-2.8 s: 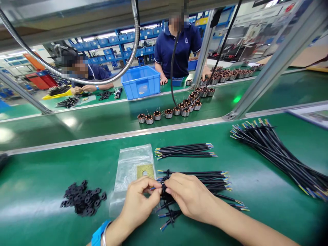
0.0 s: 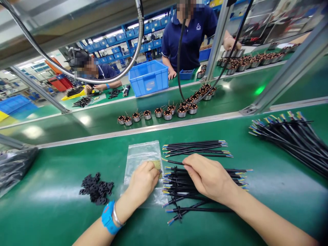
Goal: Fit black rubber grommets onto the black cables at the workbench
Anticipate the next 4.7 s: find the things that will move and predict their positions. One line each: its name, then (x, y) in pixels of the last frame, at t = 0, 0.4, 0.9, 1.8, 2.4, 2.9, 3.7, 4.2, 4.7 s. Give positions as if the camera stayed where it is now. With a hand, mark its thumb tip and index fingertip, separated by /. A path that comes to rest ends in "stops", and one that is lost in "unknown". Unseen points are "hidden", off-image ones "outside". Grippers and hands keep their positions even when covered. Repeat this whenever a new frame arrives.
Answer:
black cable with colored wire ends: (206, 167) (203, 177) (203, 177) (211, 195) (209, 199) (204, 172) hidden hidden hidden
black rubber grommet: (158, 174) (157, 170) (156, 171) (170, 188) (171, 192) (175, 171) hidden hidden hidden
black cable with colored wire ends: hidden hidden hidden hidden hidden hidden (198, 157) (201, 153) (207, 172)
black rubber grommet: hidden hidden hidden hidden hidden hidden hidden (148, 166) (159, 172)
black cable with colored wire ends: hidden hidden hidden hidden hidden hidden hidden (204, 156) (207, 174)
left hand: (158, 173)/(158, 178) (155, 167)/(153, 173) (156, 171)/(152, 172) (174, 196)/(170, 185) (176, 198)/(175, 190) (135, 188)/(137, 170) (112, 184)/(111, 180) (149, 167)/(150, 161) (159, 173)/(157, 177)
right hand: (188, 167)/(183, 167) (181, 176)/(177, 179) (182, 176)/(179, 177) (178, 189)/(178, 195) (177, 191)/(180, 202) (184, 173)/(183, 175) (183, 157)/(181, 157) (193, 154)/(188, 156) (187, 167)/(183, 165)

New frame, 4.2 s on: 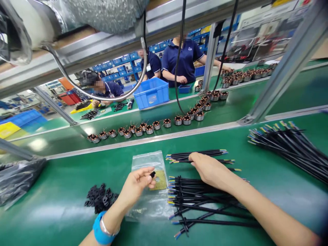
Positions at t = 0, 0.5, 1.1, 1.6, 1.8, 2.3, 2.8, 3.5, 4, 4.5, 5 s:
black cable with colored wire ends: (203, 161) (209, 179) (206, 184) (205, 184) (205, 184) (206, 182) (205, 183) (213, 200) (213, 206) (214, 205) (209, 196)
black rubber grommet: (153, 174) (163, 182) (163, 179) (163, 180) (163, 180) (163, 180) (164, 181) (173, 193) (177, 201) (179, 198) (178, 197)
black cable with colored wire ends: (206, 164) (209, 181) (209, 188) (208, 188) (209, 188) (209, 188) (208, 185) (206, 197) (202, 202) (201, 201) (203, 194)
left hand: (153, 175)/(154, 170) (163, 183)/(162, 187) (162, 176)/(158, 182) (160, 176)/(158, 182) (160, 177)/(158, 183) (161, 177)/(158, 184) (163, 181)/(159, 185) (175, 201)/(169, 190) (185, 211)/(177, 201) (183, 204)/(179, 194) (170, 197)/(174, 198)
right hand: (196, 163)/(191, 165) (189, 174)/(186, 173) (188, 185)/(182, 185) (189, 185)/(183, 188) (189, 186)/(183, 189) (188, 186)/(183, 189) (190, 180)/(183, 178) (184, 198)/(183, 202) (189, 204)/(184, 212) (189, 200)/(187, 209) (187, 197)/(184, 200)

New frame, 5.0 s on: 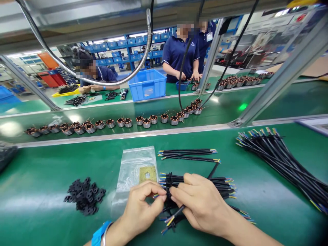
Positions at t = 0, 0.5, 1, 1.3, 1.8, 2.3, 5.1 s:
black cable with colored wire ends: (201, 196) (198, 175) hidden hidden hidden hidden hidden
black rubber grommet: (168, 194) (172, 173) hidden hidden hidden hidden hidden
black cable with colored wire ends: (195, 193) (202, 174) (206, 176) (207, 176) (209, 181) (212, 176) hidden
black rubber grommet: hidden hidden hidden (86, 187) (141, 167) (151, 174) hidden
left hand: (161, 196)/(165, 196) (133, 194)/(136, 180) (93, 188)/(91, 187) (93, 184)/(91, 185) (142, 169)/(142, 164) (149, 175)/(154, 173) unknown
right hand: (179, 196)/(175, 199) (181, 171)/(179, 174) (180, 173)/(182, 177) (182, 174)/(180, 178) (183, 176)/(183, 178) (184, 171)/(186, 167) unknown

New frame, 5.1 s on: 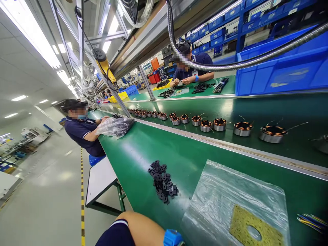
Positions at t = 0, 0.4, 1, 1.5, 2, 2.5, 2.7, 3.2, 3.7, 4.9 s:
black rubber grommet: hidden hidden hidden hidden hidden (194, 190) (226, 202) outside outside outside

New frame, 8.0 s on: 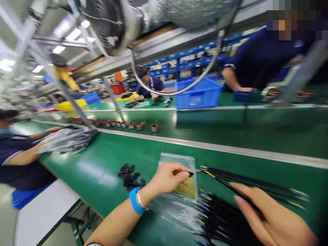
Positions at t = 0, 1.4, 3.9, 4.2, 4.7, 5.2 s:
black cable with colored wire ends: hidden (267, 222) (258, 207) (271, 221) (266, 219) hidden
black rubber grommet: (190, 174) (198, 185) (218, 189) (222, 195) (219, 197) hidden
left hand: (192, 174)/(193, 174) (197, 184)/(191, 187) (184, 188)/(187, 182) (150, 177)/(148, 169) (142, 174)/(143, 174) (167, 171)/(167, 166)

